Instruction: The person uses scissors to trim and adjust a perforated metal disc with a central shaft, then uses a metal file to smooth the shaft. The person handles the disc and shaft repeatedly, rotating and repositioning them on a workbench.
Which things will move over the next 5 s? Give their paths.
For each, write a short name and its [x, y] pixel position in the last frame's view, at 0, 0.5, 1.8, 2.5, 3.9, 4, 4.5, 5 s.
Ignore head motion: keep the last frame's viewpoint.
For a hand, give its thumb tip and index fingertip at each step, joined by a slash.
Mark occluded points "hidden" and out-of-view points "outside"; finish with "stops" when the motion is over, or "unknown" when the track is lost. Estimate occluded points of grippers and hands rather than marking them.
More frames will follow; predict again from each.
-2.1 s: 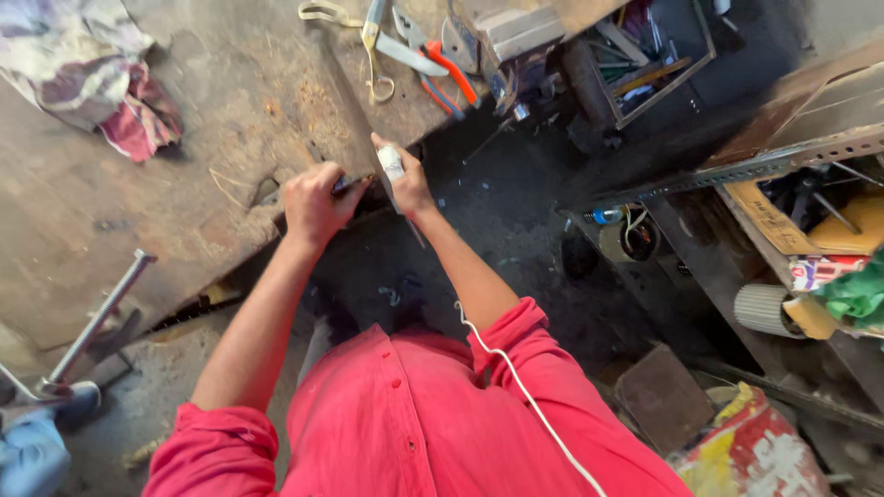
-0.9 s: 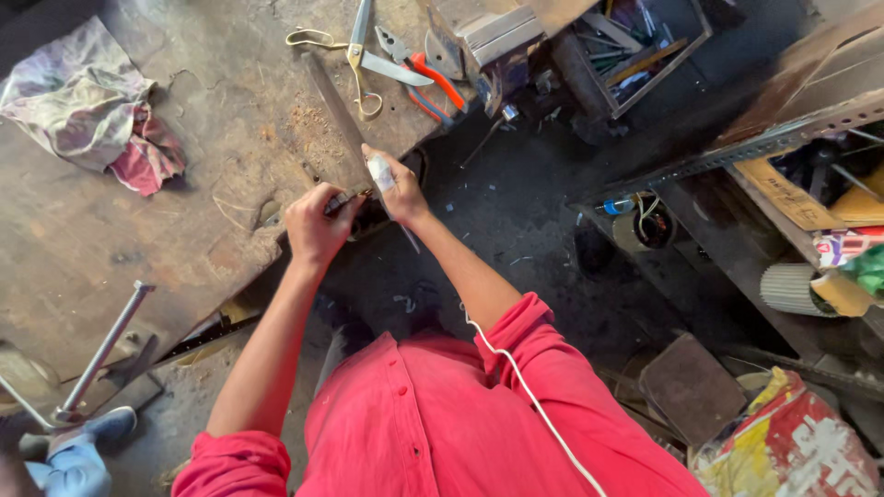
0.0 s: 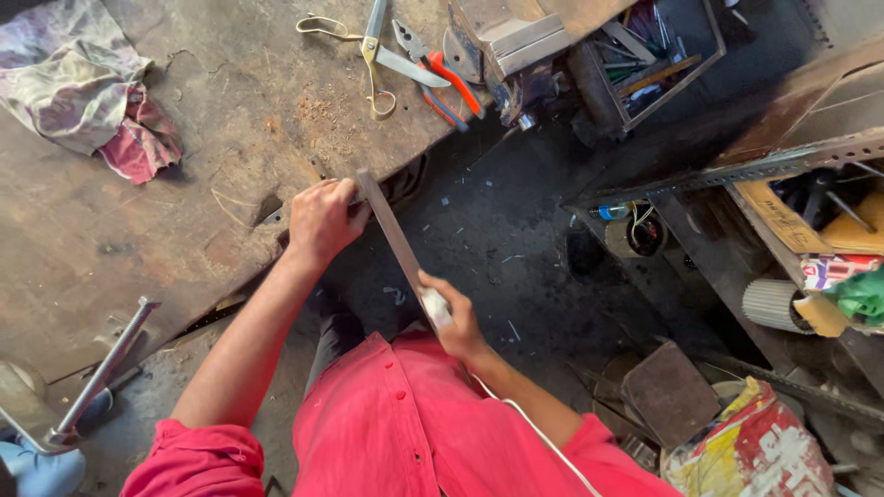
long flat metal file: [409, 265] [420, 255] [382, 194] [371, 133] [441, 261] [414, 267] [419, 251] [396, 196]
right hand: [417, 270]/[409, 244] [430, 271]/[416, 246] [396, 217]/[391, 192] [379, 158]/[375, 140] [454, 278]/[443, 254] [431, 277]/[422, 253] [432, 273]/[420, 247] [417, 224]/[406, 204]

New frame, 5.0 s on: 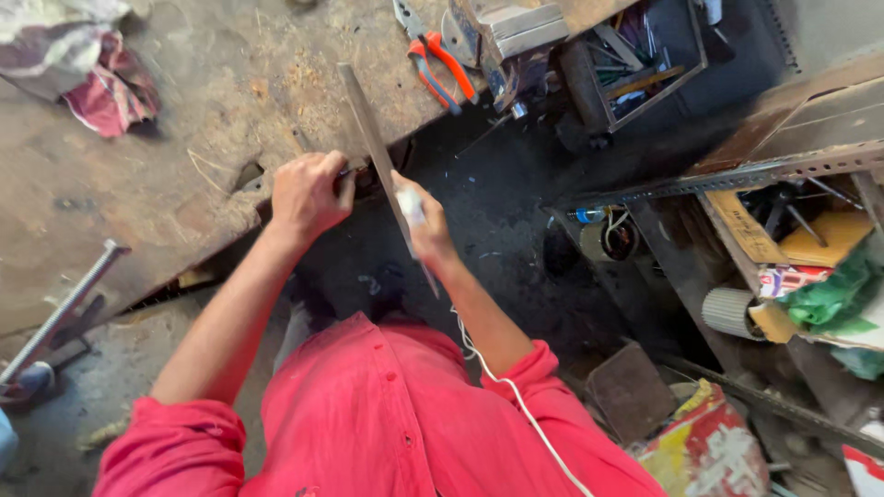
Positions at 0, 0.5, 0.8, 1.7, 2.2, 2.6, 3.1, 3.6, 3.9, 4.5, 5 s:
long flat metal file: [387, 177] [367, 135] [404, 249] [372, 145] [367, 126] [393, 247] [410, 265] [407, 213] [372, 133] [369, 124] [390, 216]
right hand: [406, 206]/[396, 186] [390, 158]/[383, 139] [406, 256]/[403, 229] [392, 169]/[387, 149] [374, 152]/[371, 130] [398, 247]/[393, 220] [420, 272]/[413, 246] [420, 247]/[409, 220] [380, 171]/[378, 149] [378, 158]/[374, 139] [399, 231]/[394, 209]

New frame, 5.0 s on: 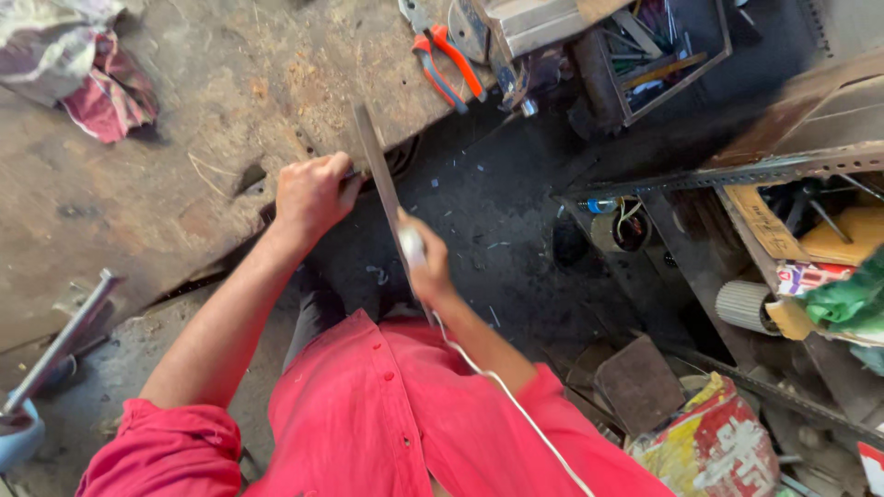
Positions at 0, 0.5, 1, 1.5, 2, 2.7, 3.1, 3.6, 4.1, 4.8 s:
long flat metal file: [394, 215] [416, 266] [414, 211] [383, 152] [360, 122] [368, 147] [373, 137] [410, 253] [419, 249] [418, 260]
right hand: [404, 230]/[398, 208] [423, 268]/[415, 243] [426, 243]/[417, 218] [403, 175]/[394, 150] [378, 154]/[374, 132] [392, 171]/[379, 151] [390, 171]/[384, 151] [414, 259]/[410, 229] [433, 271]/[420, 243] [427, 280]/[422, 254]

